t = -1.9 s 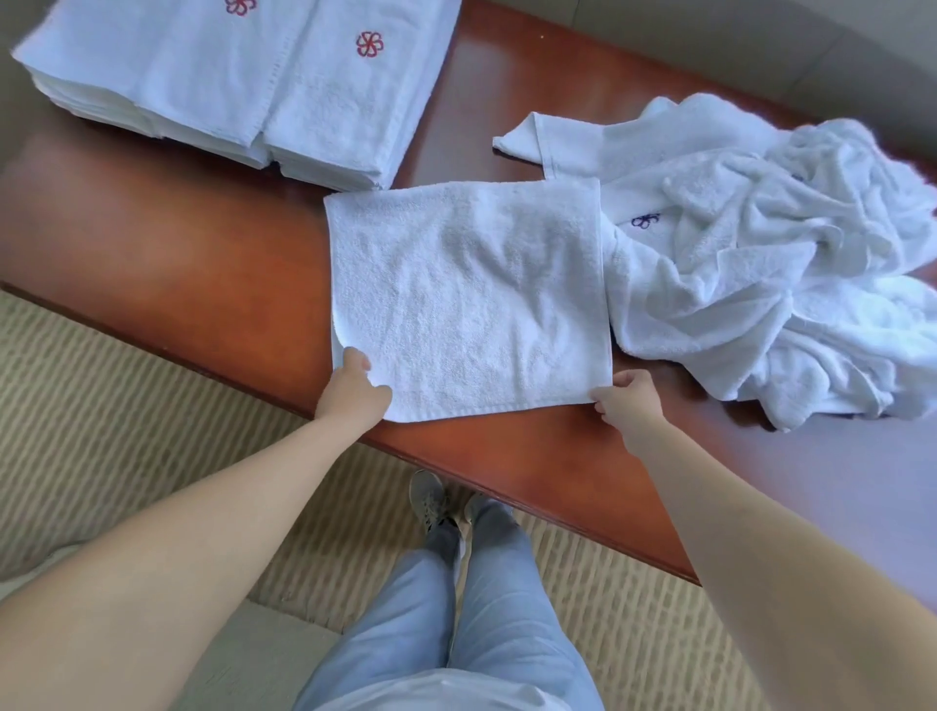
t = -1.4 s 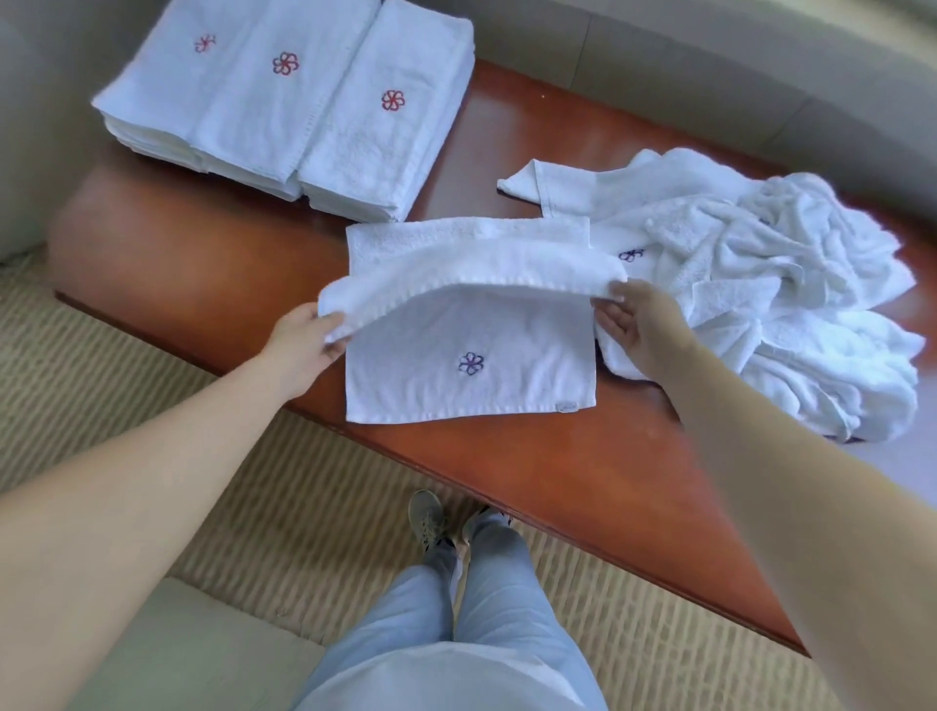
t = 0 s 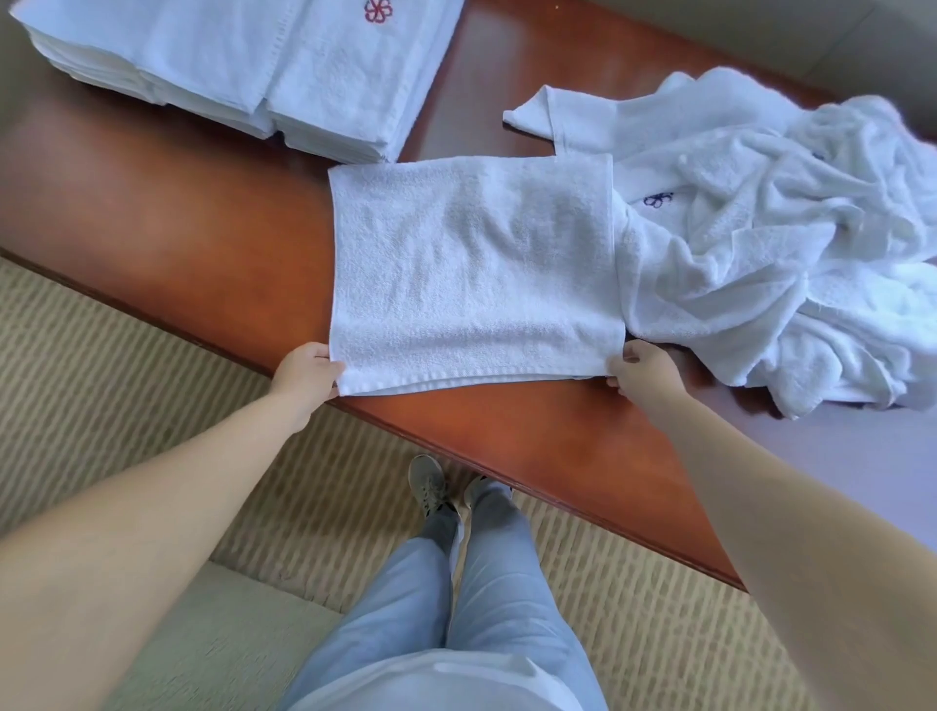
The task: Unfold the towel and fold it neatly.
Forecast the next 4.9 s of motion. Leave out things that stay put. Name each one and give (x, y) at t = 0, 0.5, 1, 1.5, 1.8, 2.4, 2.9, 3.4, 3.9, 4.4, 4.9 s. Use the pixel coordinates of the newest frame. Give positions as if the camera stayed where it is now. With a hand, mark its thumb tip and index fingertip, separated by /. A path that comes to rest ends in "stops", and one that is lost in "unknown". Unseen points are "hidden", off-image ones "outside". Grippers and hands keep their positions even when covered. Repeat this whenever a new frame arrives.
white towel with purple flower: (476, 274) (475, 272) (473, 255) (451, 41) (430, 65) (413, 212) (429, 316) (433, 374) (443, 342) stops
left hand: (339, 362)/(339, 357) (358, 377)/(345, 379) (321, 339)/(312, 325) outside outside (110, 10)/(125, 23) (251, 372)/(263, 369) (270, 390)/(281, 389) (309, 272)/(302, 289) (321, 269)/(316, 268) (428, 349)/(434, 311)
right hand: (614, 362)/(612, 367) (590, 351)/(590, 345) (623, 339)/(626, 329) outside outside (741, 73)/(721, 95) (627, 410)/(610, 404) (602, 424)/(588, 416) (596, 309)/(593, 323) (589, 300)/(589, 297) (466, 349)/(473, 311)

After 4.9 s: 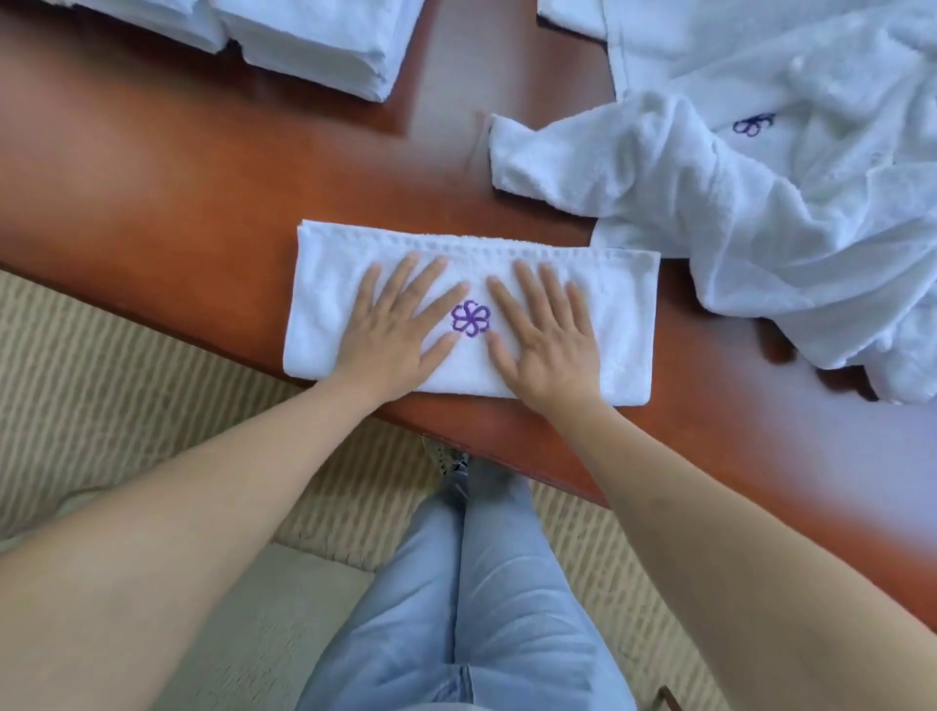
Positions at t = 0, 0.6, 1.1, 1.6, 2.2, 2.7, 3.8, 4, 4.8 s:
white towel with purple flower: (470, 315) (472, 315) (515, 340) (497, 310) (352, 233) outside outside outside outside
left hand: (450, 332)/(455, 283) (456, 310)/(424, 253) (594, 283)/(597, 241) (614, 258)/(629, 235) (281, 72)/(348, 30) outside unknown
right hand: (497, 331)/(504, 282) (614, 353)/(639, 293) (627, 364)/(648, 371) (657, 349)/(640, 334) (522, 120)/(500, 91) unknown

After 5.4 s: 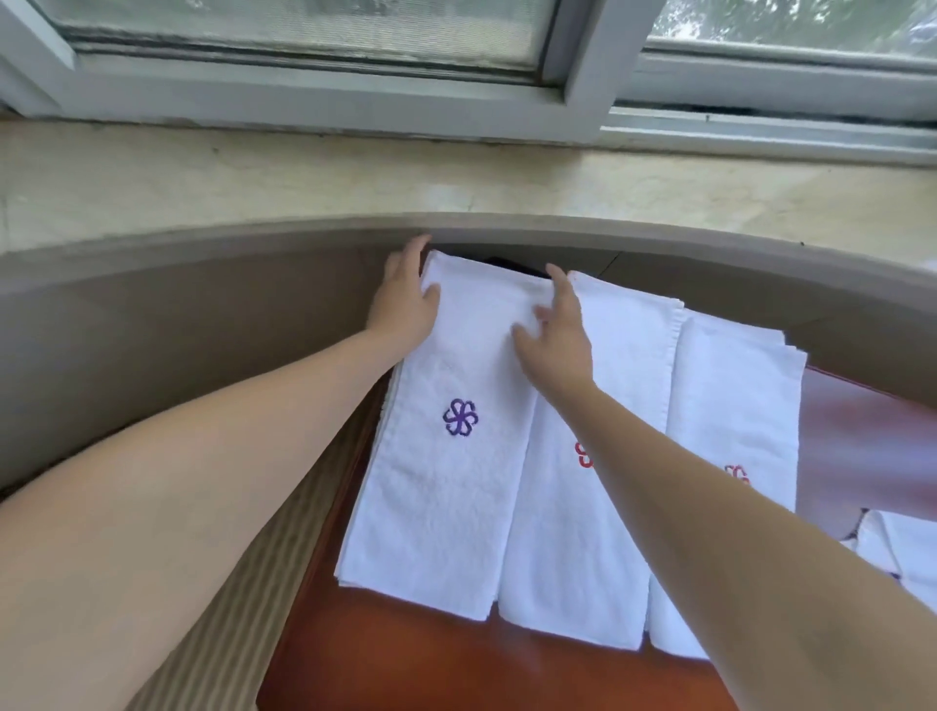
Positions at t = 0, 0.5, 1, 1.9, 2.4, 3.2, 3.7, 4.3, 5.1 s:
left hand: (432, 286)/(426, 241) (415, 519)/(440, 445) (454, 663)/(463, 555) outside outside outside outside outside outside
right hand: (523, 327)/(546, 273) (464, 542)/(473, 467) outside/(540, 661) outside outside outside outside outside outside

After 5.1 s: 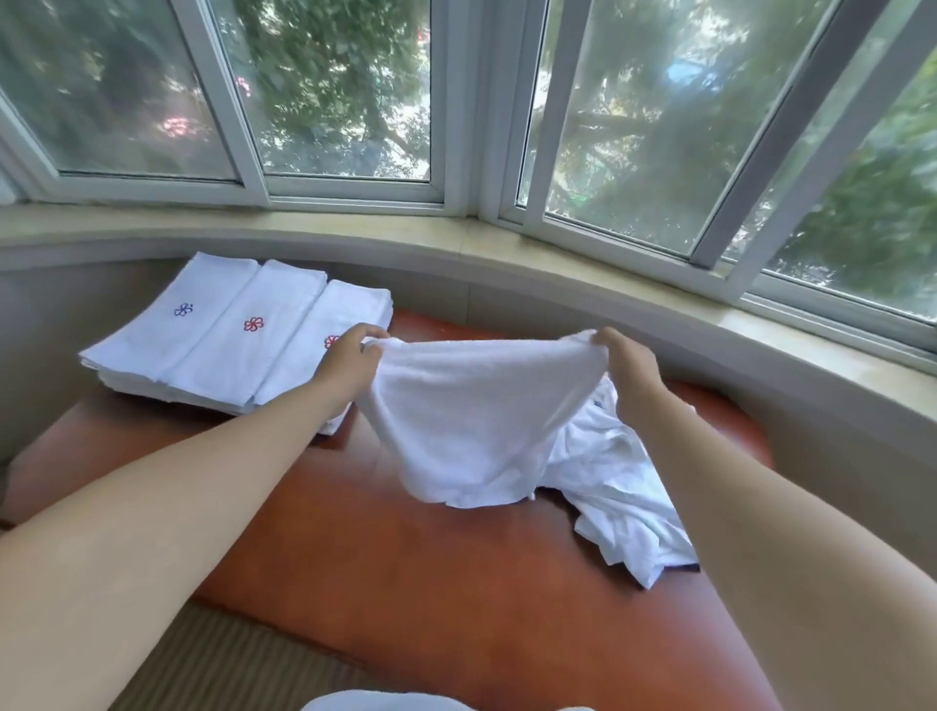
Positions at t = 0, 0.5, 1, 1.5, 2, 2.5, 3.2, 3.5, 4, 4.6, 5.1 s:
white towel with purple flower: (476, 413) (462, 503) (450, 544) (443, 533) (442, 376) (430, 450) (434, 409) (436, 418) (434, 411) (424, 542) (418, 504)
left hand: (377, 344)/(390, 340) (358, 471)/(369, 464) (324, 561)/(339, 570) (351, 543)/(350, 552) (322, 452)/(344, 454) (313, 422)/(327, 406) (309, 372)/(307, 363) (293, 369)/(299, 361) (293, 364)/(288, 360) (272, 455)/(275, 446) (336, 523)/(327, 508)
right hand: (592, 338)/(588, 349) (540, 484)/(558, 494) (555, 543)/(551, 553) (542, 540)/(540, 544) (564, 461)/(548, 457) (561, 428)/(528, 411) (563, 369)/(551, 355) (574, 380)/(553, 366) (574, 362)/(565, 357) (571, 452)/(565, 444) (502, 527)/(502, 517)

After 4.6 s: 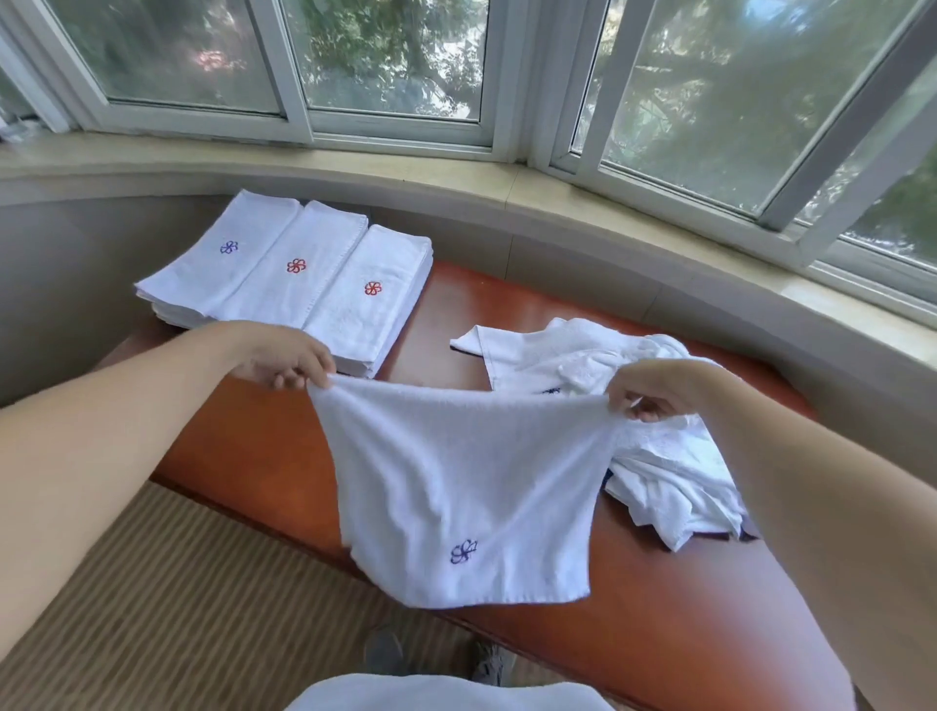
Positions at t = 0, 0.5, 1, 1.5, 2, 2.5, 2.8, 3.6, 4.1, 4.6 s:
white towel with purple flower: (464, 487) (453, 449) (456, 451) (455, 444) (450, 458) (450, 457) (450, 437) (439, 433) (444, 438) (451, 425)
left hand: (322, 392)/(325, 383) (376, 462)/(367, 448) (366, 508)/(352, 510) (353, 482)/(352, 481) (338, 535)/(328, 537) (350, 531)/(346, 533) (345, 476)/(337, 468) unknown
right hand: (618, 412)/(613, 404) (536, 480)/(536, 471) (546, 504)/(556, 506) (553, 493)/(552, 498) (545, 547)/(552, 552) (537, 539)/(538, 545) (551, 493)/(563, 483) (593, 371)/(579, 380) (564, 397)/(553, 395) (553, 385)/(549, 386)

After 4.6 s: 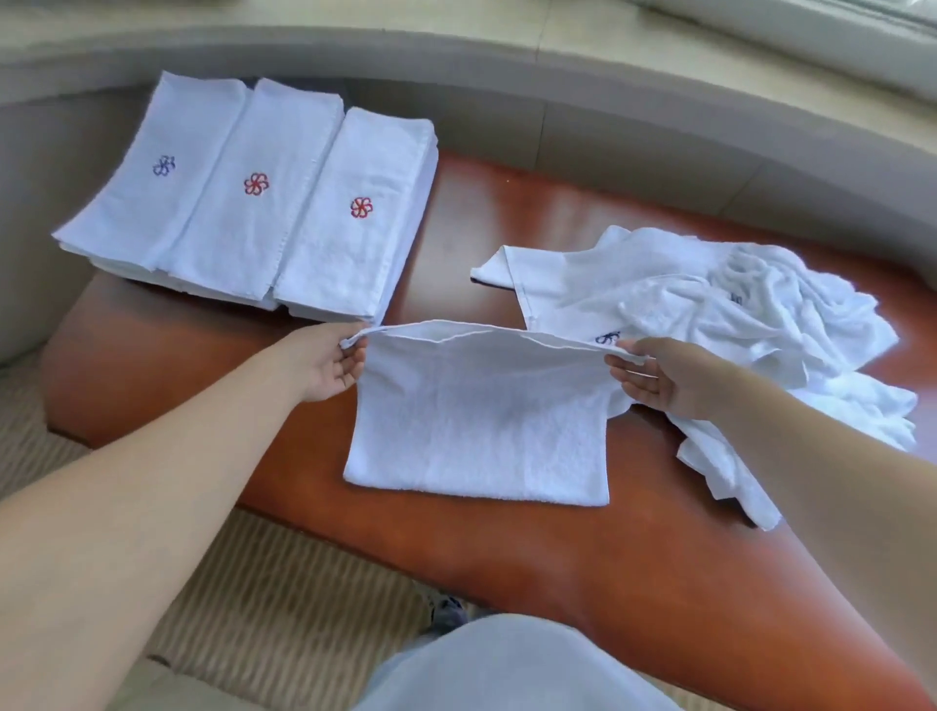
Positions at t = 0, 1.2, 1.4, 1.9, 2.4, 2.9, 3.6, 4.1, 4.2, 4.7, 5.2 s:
white towel with purple flower: (480, 415) (477, 441) (474, 447) (477, 442) (481, 442) (479, 442) (530, 459) (483, 420) (463, 413) (264, 410) outside
left hand: (373, 327)/(371, 335) (355, 466)/(365, 467) (358, 472)/(361, 478) (372, 471)/(376, 453) (459, 443)/(456, 403) (464, 451)/(443, 404) (580, 412)/(582, 413) (525, 377)/(523, 367) (490, 360)/(489, 350) (192, 330)/(183, 320) outside
right hand: (620, 349)/(613, 346) (603, 492)/(592, 495) (595, 496)/(590, 506) (586, 493)/(581, 459) (501, 450)/(504, 413) (571, 481)/(590, 439) (592, 481)/(616, 470) (569, 435)/(586, 433) (553, 412)/(568, 408) (344, 334)/(338, 337) (57, 285)/(20, 270)

